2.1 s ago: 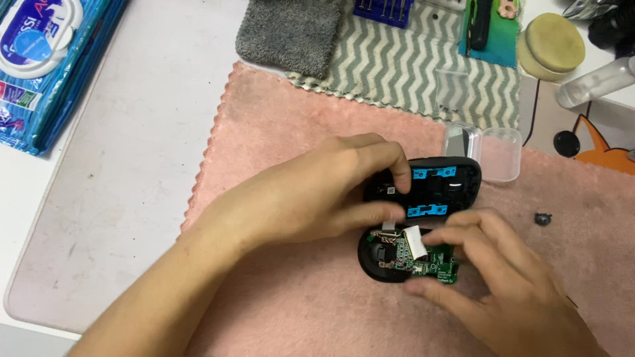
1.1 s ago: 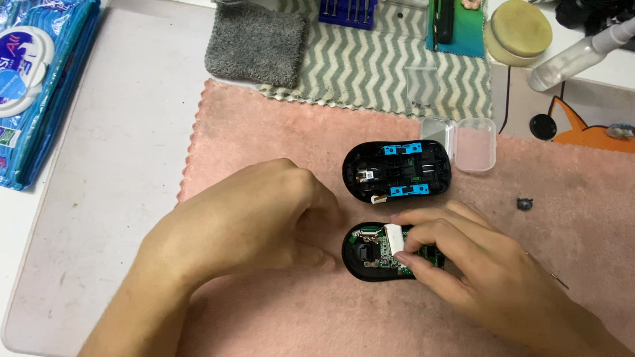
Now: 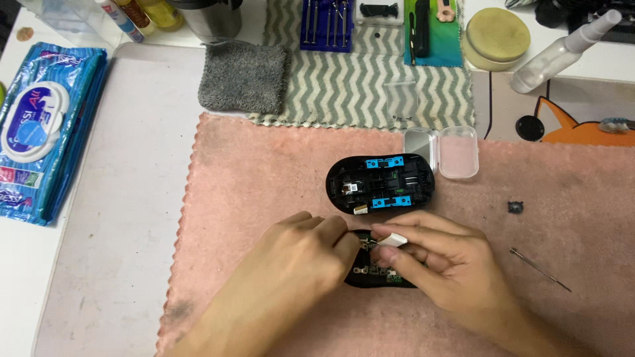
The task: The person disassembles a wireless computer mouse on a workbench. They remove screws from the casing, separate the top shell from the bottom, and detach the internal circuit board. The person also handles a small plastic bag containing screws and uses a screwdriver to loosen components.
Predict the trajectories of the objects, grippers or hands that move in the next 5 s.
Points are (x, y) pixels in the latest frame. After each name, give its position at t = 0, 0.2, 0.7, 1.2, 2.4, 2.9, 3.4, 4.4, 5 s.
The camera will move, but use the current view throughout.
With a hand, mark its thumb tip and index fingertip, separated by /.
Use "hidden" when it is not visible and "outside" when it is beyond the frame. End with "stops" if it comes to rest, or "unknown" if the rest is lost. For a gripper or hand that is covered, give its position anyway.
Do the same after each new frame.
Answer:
mouse base with green circuit board: (382, 261) (383, 262) (373, 261) (370, 269) hidden hidden (380, 257) stops
small white battery: (393, 240) (393, 244) (393, 244) (383, 251) hidden hidden (612, 178) (588, 117) (584, 124)
left hand: (334, 252)/(338, 255) (349, 250)/(344, 263) (327, 263)/(344, 262) (344, 266)/(353, 252) (326, 254)/(330, 255) (307, 245)/(313, 249) (352, 247)/(369, 232) (272, 156)/(277, 135) (353, 144)/(343, 151)
right hand: (385, 256)/(372, 228) (379, 256)/(368, 232) (384, 259)/(367, 241) (358, 260)/(344, 241) (359, 247)/(354, 261) (376, 261)/(366, 287) (618, 203)/(602, 147) (604, 131)/(595, 96) outside/(619, 117)

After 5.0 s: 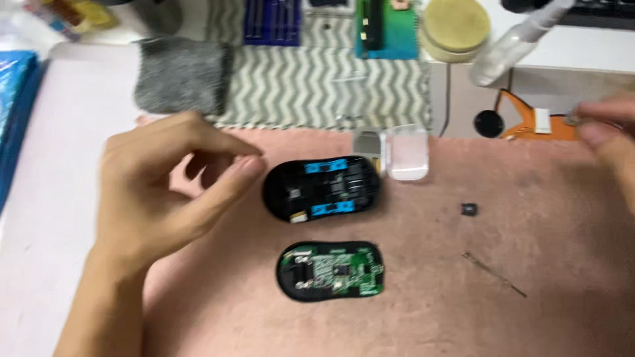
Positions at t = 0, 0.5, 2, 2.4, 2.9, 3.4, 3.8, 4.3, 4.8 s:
black mouse top shell with blue inserts: (321, 188) (321, 188) (343, 202) (264, 176) (270, 178) (256, 172) (248, 172) stops
mouse base with green circuit board: (330, 271) (332, 268) (338, 288) stops
small round black part: (468, 209) (468, 209) (468, 209) (468, 209) (433, 212) (423, 197) (411, 155) (435, 154) (440, 149)
left hand: (261, 156)/(254, 163) (231, 145)/(227, 149) (369, 280)/(353, 167) (215, 205)/(288, 144) (307, 255)/(321, 193) (307, 230)/(324, 190) (415, 203)/(439, 136) (442, 176)/(451, 149) (443, 186)/(443, 178)
right hand: (593, 129)/(576, 112) (337, 334)/(357, 299) (508, 262)/(502, 259) (479, 226)/(479, 194) (444, 231)/(438, 199) (426, 216)/(438, 170) (432, 161)/(432, 135) (444, 157)/(451, 125) (446, 183)/(455, 147)

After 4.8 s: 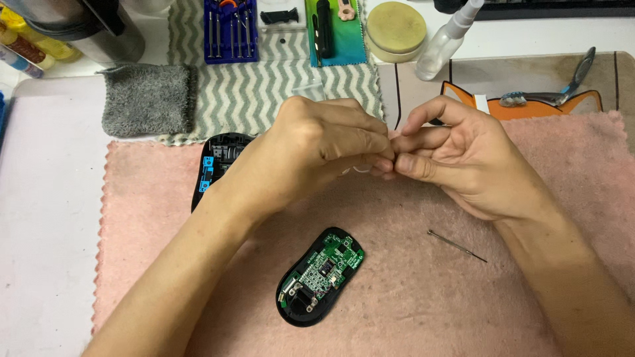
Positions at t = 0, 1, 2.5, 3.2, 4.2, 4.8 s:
mouse base with green circuit board: (319, 277) (319, 277) (319, 277) (323, 281) (359, 260) (359, 242)
small round black part: (395, 138) (403, 128) (243, 116) stops
thin metal screwdriver: (457, 246) (457, 246) (457, 246) (447, 240) hidden (393, 159)
left hand: (393, 168)/(392, 161) (319, 152)/(326, 158) (128, 86)/(138, 93) (291, 320)/(366, 233) (357, 329)/(390, 216) (378, 293)/(346, 187)
right hand: (402, 167)/(406, 135) (407, 138)/(401, 116) (355, 120)/(348, 105) (447, 247)/(458, 241) (380, 142)/(384, 136) (378, 155)/(378, 139)

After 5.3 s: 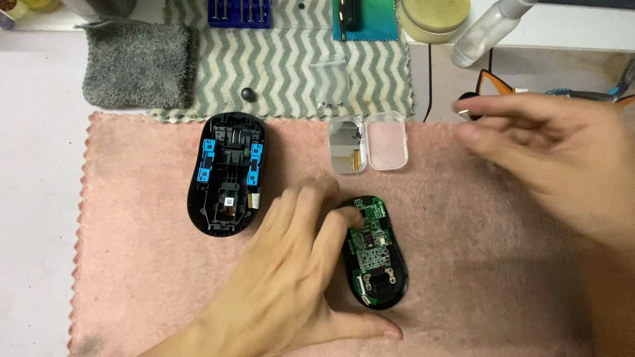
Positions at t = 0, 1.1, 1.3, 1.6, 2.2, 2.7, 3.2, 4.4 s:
black mouse top shell with blue inserts: (228, 174) (228, 174) (228, 174) (228, 174) (224, 177) (226, 210) (214, 217) (216, 206)
mouse base with green circuit board: (374, 252) (366, 259) (361, 262) (356, 265) (370, 262) (366, 264) (364, 267) (371, 262)
thin metal screwdriver: (472, 120) (399, 172) (399, 152) (501, 128) (240, 139) (233, 155) (225, 160) (383, 82)
small clear plastic bag of screws: (330, 85) (330, 85) (330, 85) (330, 85) (330, 85) (330, 85) (330, 85) (348, 101)
left hand: (400, 343)/(353, 218) (376, 347)/(339, 225) (371, 353)/(336, 229) outside/(339, 246) (370, 328)/(361, 248) (368, 326)/(362, 246) (367, 327)/(362, 245) (362, 271)/(356, 227)
right hand: (465, 133)/(459, 105) (406, 179)/(412, 174) (401, 181)/(414, 174) (477, 124)/(482, 166) (245, 178)/(253, 109) (242, 174)/(239, 149) (235, 177)/(227, 154) (358, 121)/(354, 76)

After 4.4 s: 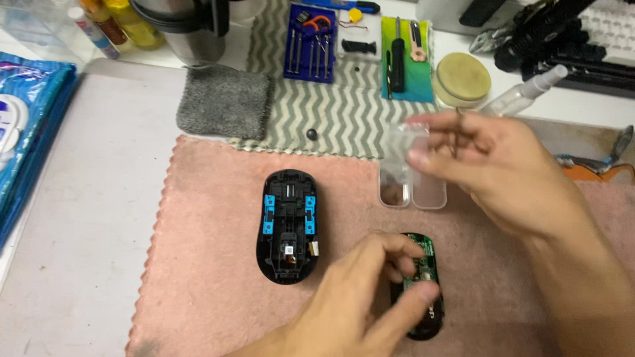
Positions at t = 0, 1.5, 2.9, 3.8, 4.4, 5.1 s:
thin metal screwdriver: (455, 141) (478, 305) (438, 318) (464, 318) (469, 326) (485, 310)
small clear plastic bag of screws: (404, 149) (399, 232) (394, 238) (395, 236) (404, 258) (401, 269)
left hand: (430, 289)/(418, 253) (416, 275)/(416, 256) (412, 275)/(392, 286) (420, 278)/(409, 240) (424, 304)/(423, 227) (425, 315)/(402, 255)
right hand: (415, 166)/(408, 130) (421, 261)/(419, 247) (419, 275)/(419, 262) (434, 278)/(418, 267) (439, 292)/(440, 281) (444, 274)/(443, 275)

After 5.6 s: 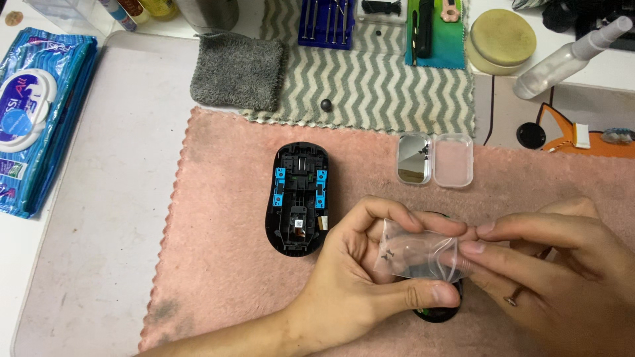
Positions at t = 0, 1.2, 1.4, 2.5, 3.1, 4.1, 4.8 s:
thin metal screwdriver: (514, 297) (545, 299) (551, 294) (482, 273) (539, 257) (555, 276) (546, 246)
small clear plastic bag of screws: (421, 255) (424, 266) (424, 268) (422, 238) (457, 224) (456, 224) (450, 225)
left hand: (440, 302)/(411, 237) (441, 306)/(419, 243) (442, 309)/(420, 245) (443, 281)/(428, 199) (415, 245)/(415, 243) (419, 243)/(425, 239) (386, 223)/(432, 228)
right hand: (450, 256)/(466, 249) (468, 269)/(479, 260) (463, 275)/(471, 261) (435, 282)/(400, 244) (442, 259)/(435, 227) (439, 247)/(441, 210) (459, 236)/(433, 227)

